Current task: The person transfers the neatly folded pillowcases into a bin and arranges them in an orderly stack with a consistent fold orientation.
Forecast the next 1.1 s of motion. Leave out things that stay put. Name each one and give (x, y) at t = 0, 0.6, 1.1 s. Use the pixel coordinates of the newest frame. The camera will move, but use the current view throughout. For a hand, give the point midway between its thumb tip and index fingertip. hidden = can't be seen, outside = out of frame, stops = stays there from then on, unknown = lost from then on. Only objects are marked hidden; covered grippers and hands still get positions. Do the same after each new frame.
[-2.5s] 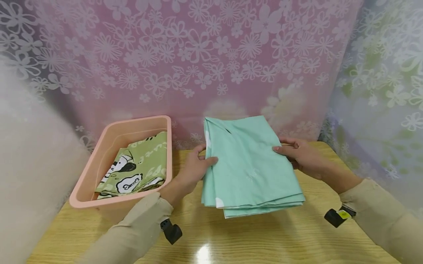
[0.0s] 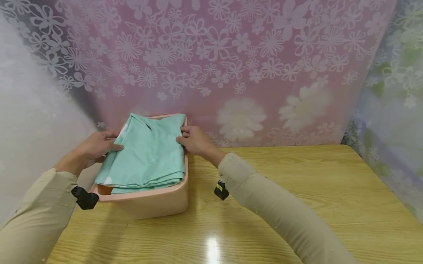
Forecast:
folded mint green pillowcase: (146, 153) (148, 163) (148, 163)

